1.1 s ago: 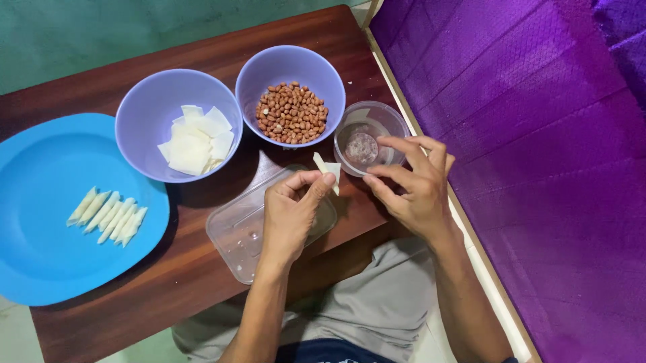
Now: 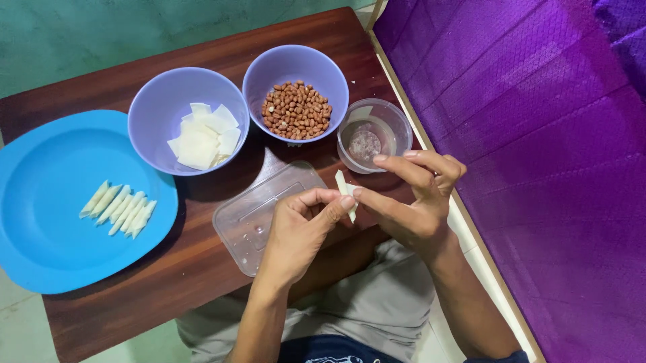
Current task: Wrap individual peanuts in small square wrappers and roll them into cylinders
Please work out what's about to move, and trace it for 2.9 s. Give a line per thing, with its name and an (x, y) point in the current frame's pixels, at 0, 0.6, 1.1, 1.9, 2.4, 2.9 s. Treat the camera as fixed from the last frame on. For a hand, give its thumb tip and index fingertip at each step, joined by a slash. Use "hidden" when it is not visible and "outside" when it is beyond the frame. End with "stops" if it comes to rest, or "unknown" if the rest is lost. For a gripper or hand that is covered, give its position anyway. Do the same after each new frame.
white pastry wrapper rolled around peanut: (346, 195) (333, 196) (322, 198) (191, 249) (76, 238) (86, 195)
left hand: (358, 197)/(357, 201) (350, 202)/(338, 202) (341, 215)/(321, 207) (213, 251)/(204, 239) (99, 242)/(94, 230) (84, 197)/(96, 193)
right hand: (360, 189)/(355, 198) (354, 209)/(367, 166) (342, 217)/(361, 176) (213, 252)/(189, 189) (94, 234)/(15, 186) (116, 185)/(62, 166)

